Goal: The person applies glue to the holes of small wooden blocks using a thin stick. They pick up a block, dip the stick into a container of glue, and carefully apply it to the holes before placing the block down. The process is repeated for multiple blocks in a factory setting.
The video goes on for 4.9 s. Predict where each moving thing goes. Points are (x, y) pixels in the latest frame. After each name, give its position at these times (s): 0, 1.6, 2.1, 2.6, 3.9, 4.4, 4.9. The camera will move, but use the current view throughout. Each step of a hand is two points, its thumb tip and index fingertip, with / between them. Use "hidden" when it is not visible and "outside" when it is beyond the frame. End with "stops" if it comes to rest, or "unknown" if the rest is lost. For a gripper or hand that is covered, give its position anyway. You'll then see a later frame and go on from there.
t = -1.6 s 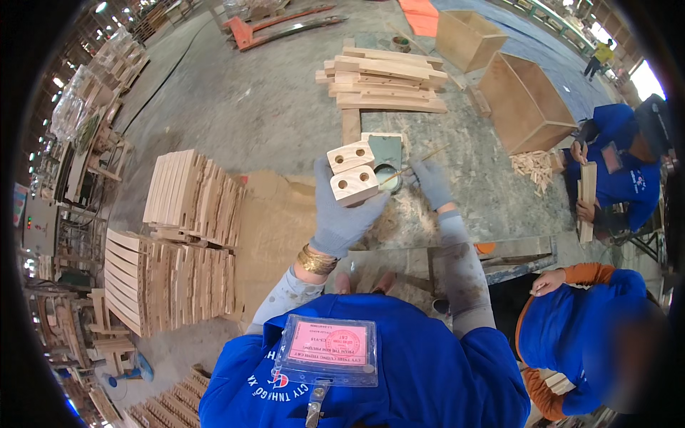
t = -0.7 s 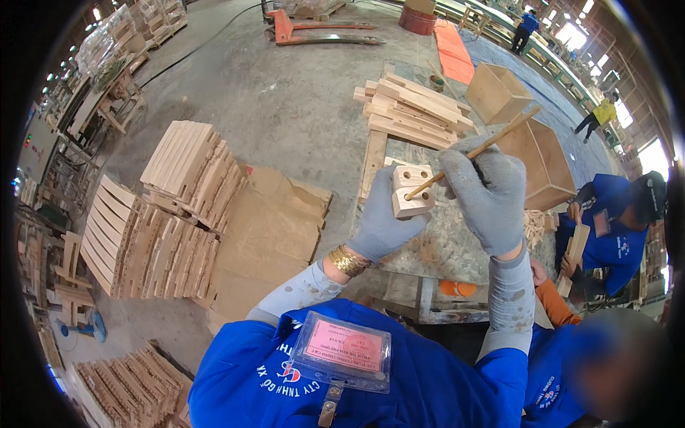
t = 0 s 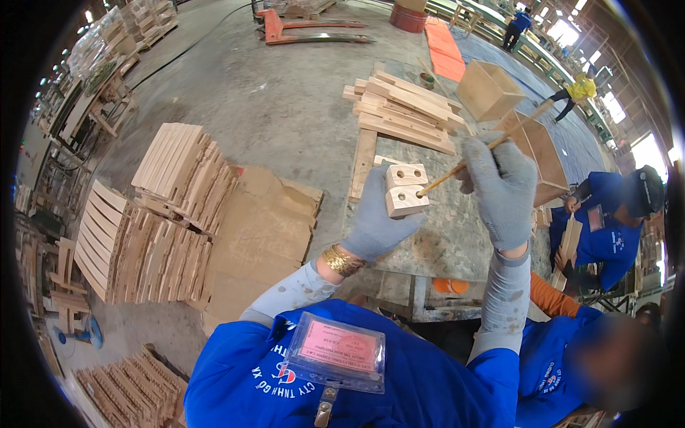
thin wooden glue stick: (485, 149) (515, 189) (421, 214) (385, 202) (408, 225) (421, 209) (449, 208)
pair of drilled wooden blocks: (407, 189) (409, 189) (365, 167) (313, 95) (299, 196) (309, 190) (316, 186)
left hand: (422, 215)/(400, 172) (423, 214)/(404, 173) (369, 168)/(360, 134) (268, 170)/(299, 110) (269, 179)/(278, 170) (280, 171)/(296, 167) (285, 164)/(305, 160)
right hand: (467, 144)/(463, 148) (509, 185)/(498, 175) (384, 262)/(413, 204) (346, 225)/(398, 144) (411, 220)/(406, 219) (428, 209)/(421, 210) (452, 202)/(441, 200)

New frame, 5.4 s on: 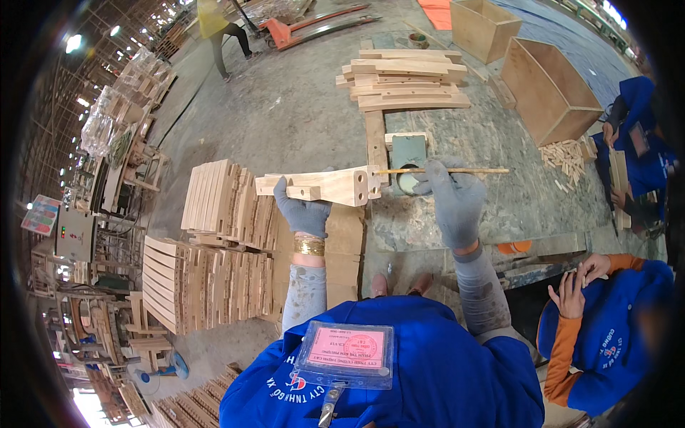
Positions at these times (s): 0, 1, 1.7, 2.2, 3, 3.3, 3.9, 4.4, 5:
thin wooden glue stick: (441, 170) (431, 175) (442, 171) (434, 181) (441, 175) (437, 179) (442, 182) (428, 207) (444, 173)
right hand: (433, 166)/(426, 162) (416, 172)/(409, 168) (435, 167)/(433, 178) (425, 184)/(433, 190) (439, 168)/(429, 168) (432, 172)/(423, 170) (439, 174)/(429, 172) (409, 210)/(404, 201) (439, 174)/(436, 181)

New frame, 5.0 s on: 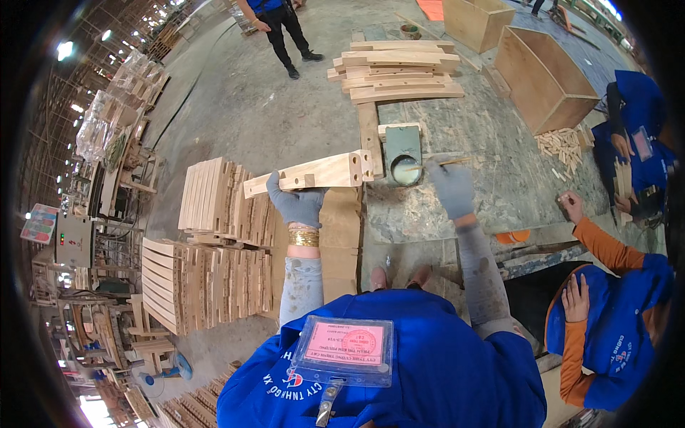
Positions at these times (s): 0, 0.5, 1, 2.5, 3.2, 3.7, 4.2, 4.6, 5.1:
thin wooden glue stick: (439, 163) (430, 172) (440, 166) (542, 191) (459, 112) (460, 88) (463, 14) (532, 81) (541, 132)
pair of drilled wooden blocks: (311, 174) (308, 178) (316, 175) (510, 166) (527, 177) stops
drilled wooden block: (397, 59) (397, 59) (397, 59) (397, 59) (399, 62) (327, 46) (363, 58) (457, 132) (505, 173)
drilled wooden block: (407, 93) (407, 93) (407, 93) (407, 93) (407, 93) (404, 95) (440, 34) (521, 125) (542, 153)
left hand: (274, 172)/(295, 161) (273, 175)/(295, 164) (282, 170)/(305, 160) (511, 161)/(508, 162) (415, 66)/(413, 56) (328, 56)/(323, 55) (351, 58)/(368, 54) (468, 152)/(463, 132) (502, 212)/(495, 174)
right hand: (433, 163)/(431, 171) (420, 176)/(428, 183) (444, 160)/(431, 160) (533, 194)/(539, 178) (458, 100)/(464, 87) (449, 98)/(451, 87) (454, 38)/(456, 12) (522, 114)/(522, 82) (524, 174)/(530, 127)

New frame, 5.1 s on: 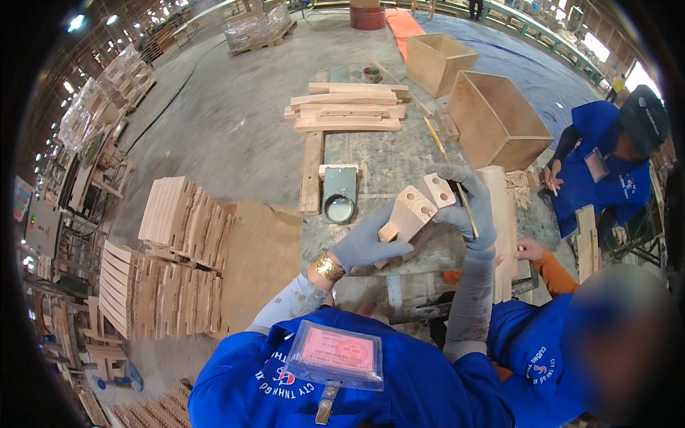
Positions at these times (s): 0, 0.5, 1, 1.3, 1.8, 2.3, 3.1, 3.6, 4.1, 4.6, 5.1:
thin wooden glue stick: (452, 174) (434, 168) (418, 182) (408, 196) (357, 210) (360, 226) (381, 149) (314, 116) (306, 123) (343, 114) (322, 121)
drilled wooden block: (408, 214) (353, 211) (298, 184) (275, 200) (249, 202) (251, 199) (238, 189) (208, 192) (197, 193) (209, 187) (207, 185)
drilled wooden block: (439, 195) (407, 197) (375, 205) (299, 234) (268, 228) (268, 226) (290, 221) (316, 217) (313, 216) stops
left hand: (411, 251)/(409, 215) (378, 239)/(380, 179) (390, 239)/(388, 187) (327, 256)/(314, 199) (286, 238)/(268, 206) (288, 237)/(272, 203) (313, 236)/(287, 194) (345, 230)/(317, 186) stops
right hand: (429, 215)/(441, 170) (397, 188)/(420, 156) (404, 189)/(407, 175) (402, 197)/(396, 190) (348, 210)/(352, 218) (364, 219)/(359, 220) (386, 142)/(379, 149) (290, 134)/(303, 131) (281, 146)/(295, 142) (320, 116)/(333, 126) (299, 138)/(313, 141)

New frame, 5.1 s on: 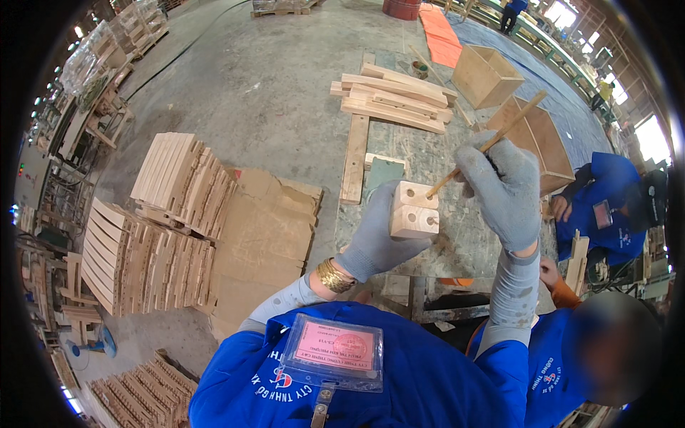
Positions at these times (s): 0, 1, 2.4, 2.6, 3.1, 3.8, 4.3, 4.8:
thin wooden glue stick: (487, 144) (411, 193) (468, 148) (463, 149) (490, 140) (465, 149) (490, 171) (402, 191)
drilled wooden block: (416, 197) (355, 178) (387, 173) (390, 173) (391, 171) (395, 172) (391, 172) (362, 166)
drilled wooden block: (415, 221) (357, 205) (390, 198) (393, 198) (394, 196) (397, 198) (393, 198) (365, 192)
left hand: (425, 237)/(408, 187) (387, 225)/(359, 176) (407, 214)/(383, 167) (410, 213)/(383, 164) (412, 212)/(387, 164) (412, 211)/(388, 166) (409, 212)/(386, 166) (390, 211)/(363, 166)
right hand: (461, 153)/(460, 156) (405, 192)/(408, 199) (469, 132)/(458, 140) (440, 146)/(438, 152) (470, 127)/(462, 135) (437, 161)/(438, 161) (466, 179)/(460, 174) (395, 193)/(402, 199)

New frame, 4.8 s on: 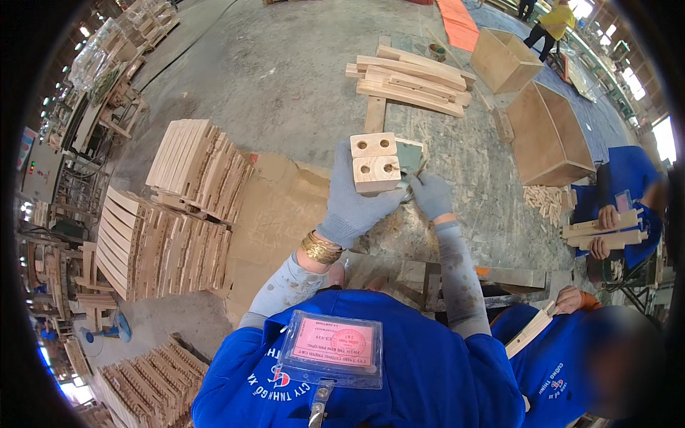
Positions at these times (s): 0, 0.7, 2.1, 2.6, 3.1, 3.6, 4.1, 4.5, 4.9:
thin wooden glue stick: (417, 173) (492, 142) (419, 194) (409, 147) (437, 169) (417, 181) (421, 200) (417, 208) (447, 188)
drilled wooden block: (374, 146) (382, 148) (355, 133) (272, 39) (290, 162) (295, 180) (303, 178) (311, 174) (316, 173)
drilled wooden block: (377, 172) (386, 176) (326, 157) (233, 74) (279, 178) (290, 189) (297, 186) (305, 181) (309, 179)
left hand: (403, 192)/(374, 145) (410, 196)/(381, 146) (334, 164)/(343, 146) (282, 167)/(261, 129) (280, 177)/(297, 155) (267, 165)/(277, 162) (273, 162)/(282, 159) (278, 159)/(292, 157) (284, 157)/(299, 157)
right hand: (409, 176)/(417, 182) (496, 132)/(485, 132) (375, 248)/(409, 185) (337, 231)/(401, 114) (444, 168)/(430, 158) (407, 179)/(413, 189) (419, 192)/(411, 200) (426, 203)/(419, 202) (454, 186)/(444, 185)

